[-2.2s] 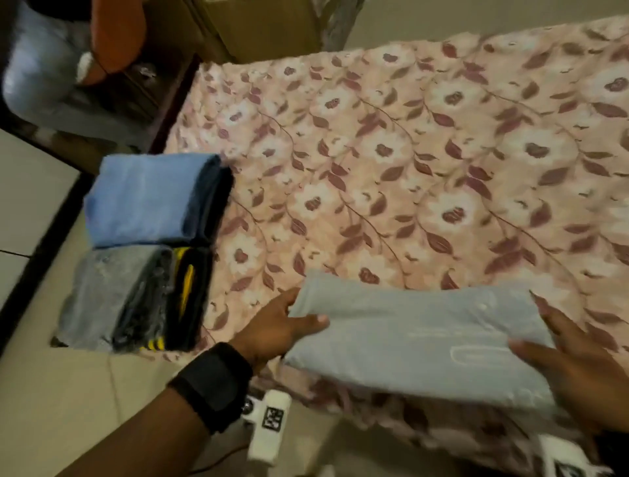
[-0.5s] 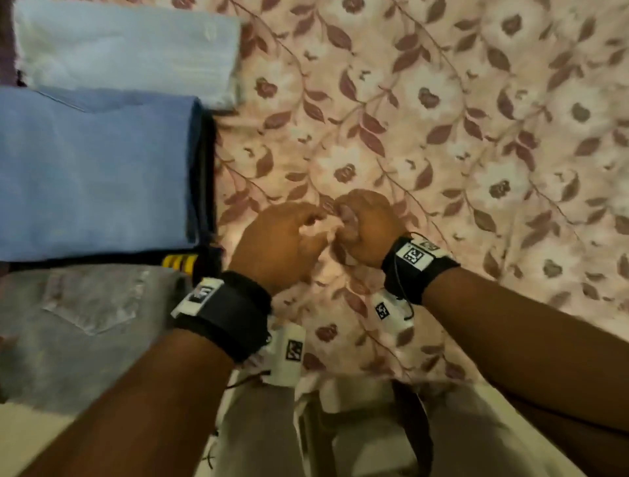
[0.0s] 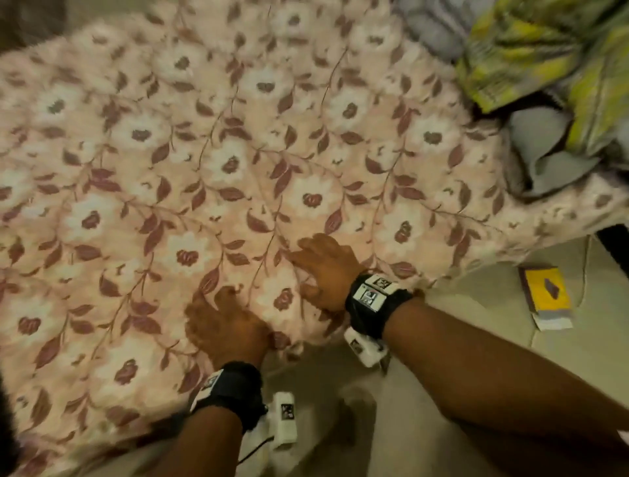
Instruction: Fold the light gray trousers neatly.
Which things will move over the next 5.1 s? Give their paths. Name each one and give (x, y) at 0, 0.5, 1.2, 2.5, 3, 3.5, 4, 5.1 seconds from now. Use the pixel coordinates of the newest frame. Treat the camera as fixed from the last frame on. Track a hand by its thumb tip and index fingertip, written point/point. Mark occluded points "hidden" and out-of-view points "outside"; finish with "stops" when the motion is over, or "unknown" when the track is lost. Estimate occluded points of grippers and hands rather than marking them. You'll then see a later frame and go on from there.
light gray trousers with side stripe: (432, 22) (432, 22) (432, 22) outside outside (462, 226) (311, 290) (297, 277)
yellow plaid shirt: (550, 59) (550, 59) (550, 59) (550, 59) outside outside stops
darker gray-beige trousers: (545, 152) (545, 152) (545, 152) (455, 157) (578, 134) stops
left hand: (256, 315)/(233, 296) (366, 310)/(362, 302) (564, 184)/(543, 146) (487, 185)/(483, 170) (485, 207)/(478, 186) (366, 312)/(366, 307) (81, 381)/outside (288, 356)/(258, 307)
right hand: (300, 285)/(291, 250) (463, 236)/(470, 209) (565, 193)/(585, 186) (608, 165)/(611, 152) outside (381, 394)/(377, 395) (394, 279)/(431, 267) (283, 350)/(279, 335)

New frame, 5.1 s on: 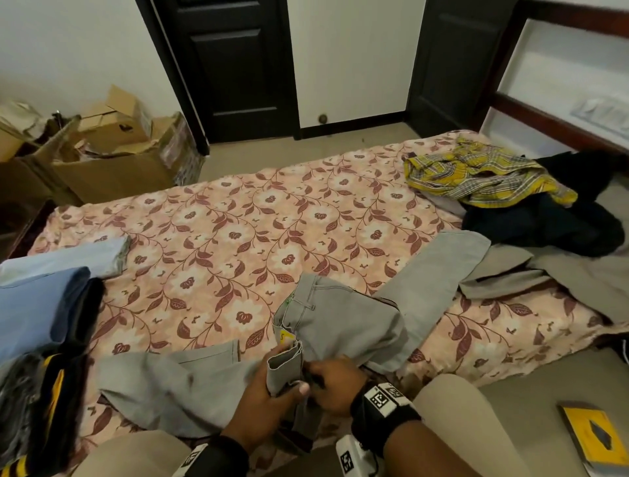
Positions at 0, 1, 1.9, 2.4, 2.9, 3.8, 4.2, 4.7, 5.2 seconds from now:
light gray trousers with side stripe: (324, 334) (311, 364) (279, 440) (296, 427) (319, 392) (249, 190) (306, 162) outside (229, 185)
left hand: (310, 385)/(295, 344) (260, 408)/(256, 390) (214, 442)/(222, 421) (244, 408)/(232, 412) (260, 403)/(239, 403) unknown
right hand: (306, 389)/(303, 380) (308, 362)/(310, 346) (307, 449)/(311, 409) (339, 417)/(356, 412) (380, 388)/(371, 355) outside unknown

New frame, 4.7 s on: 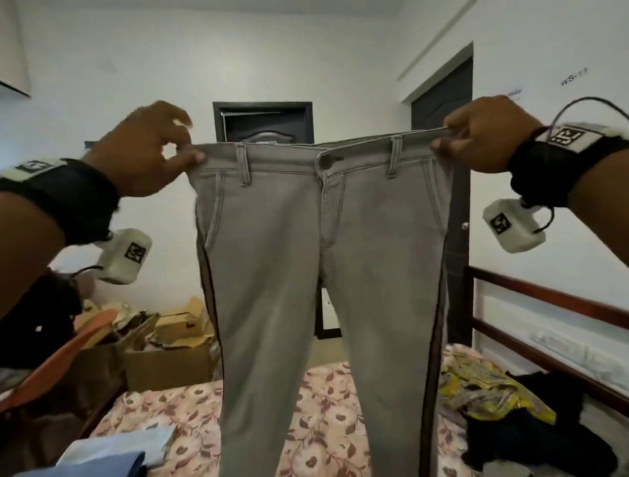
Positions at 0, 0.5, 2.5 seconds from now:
light gray trousers with side stripe: (319, 285) (314, 394) hidden
left hand: (205, 155)/(181, 163) (291, 247)/(271, 260) unknown
right hand: (433, 142)/(459, 150) (345, 249)/(341, 253) unknown

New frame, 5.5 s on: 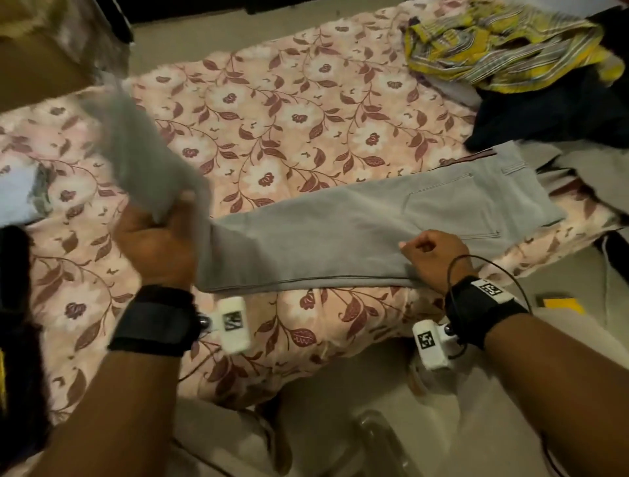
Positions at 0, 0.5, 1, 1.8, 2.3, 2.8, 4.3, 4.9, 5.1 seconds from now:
light gray trousers with side stripe: (339, 236) (384, 225) (341, 249) (335, 249) (333, 256) (341, 250) (341, 253) (339, 255) (335, 255)
left hand: (220, 205)/(215, 217) (251, 241)/(228, 254) (178, 266)/(139, 258) (228, 246)/(214, 241) (240, 265)/(223, 257) (255, 321)/(220, 246) (300, 305)/(258, 245) (282, 279)/(253, 244) (281, 276)/(252, 243)
right hand: (400, 243)/(408, 253) (371, 238)/(379, 245) (308, 292)/(313, 287) (344, 243)/(361, 233) (337, 264)/(348, 219) (352, 264)/(356, 220) (349, 228)/(354, 218) (340, 238)/(356, 234) (343, 239)/(351, 239)

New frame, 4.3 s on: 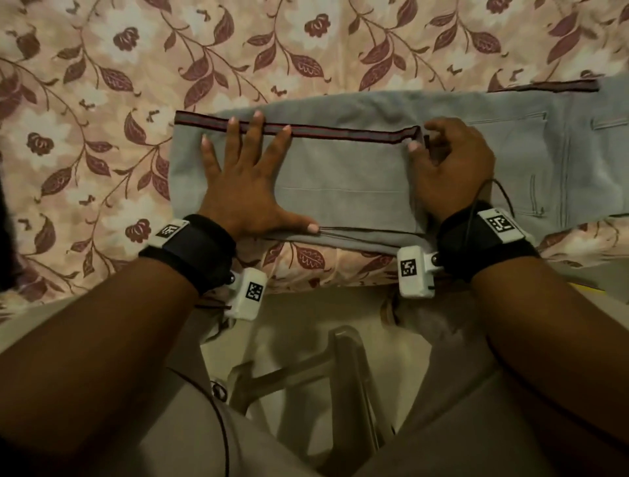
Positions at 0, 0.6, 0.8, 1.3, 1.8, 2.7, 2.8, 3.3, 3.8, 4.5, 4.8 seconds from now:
light gray trousers with side stripe: (393, 172) (388, 174) (384, 173) (394, 168) (401, 163) (322, 192) (333, 191) (407, 168) (414, 169) (394, 170) (406, 172)
left hand: (319, 223)/(285, 127) (305, 184)/(277, 123) (305, 180)/(277, 122) (301, 164)/(272, 108) (318, 197)/(287, 123) (78, 184)/(76, 168) (106, 167)/(102, 158) (348, 173)/(338, 130) (357, 205)/(333, 120) (353, 204)/(320, 107) (355, 207)/(313, 111)
right hand: (417, 140)/(427, 128) (397, 151)/(419, 152) (402, 153)/(410, 157) (433, 132)/(465, 92) (356, 177)/(400, 122) (406, 229)/(425, 191) (398, 225)/(413, 190) (375, 175)/(371, 177) (343, 185)/(385, 108) (348, 190)/(396, 131) (354, 191)/(401, 133)

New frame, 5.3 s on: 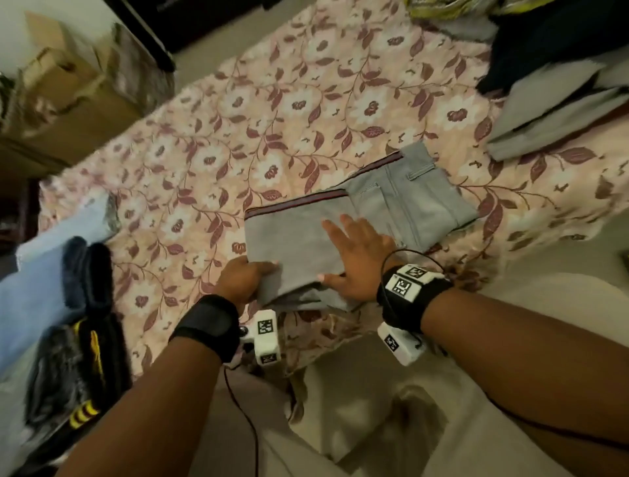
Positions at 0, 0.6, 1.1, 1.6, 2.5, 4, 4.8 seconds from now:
light gray trousers with side stripe: (349, 226) (402, 195) (402, 193) (370, 217) (318, 279) (329, 265) (314, 273)
left hand: (276, 264)/(275, 261) (416, 242)/(400, 201) (432, 233)/(409, 183) (314, 295)/(321, 285) (303, 324)/(300, 333) (334, 270)/(301, 244) (339, 294)/(307, 255)
right hand: (318, 274)/(326, 219) (452, 211)/(446, 209) (426, 196)/(442, 198) (389, 215)/(387, 214) (375, 273)/(392, 275) (340, 267)/(342, 215) (334, 262)/(340, 211)

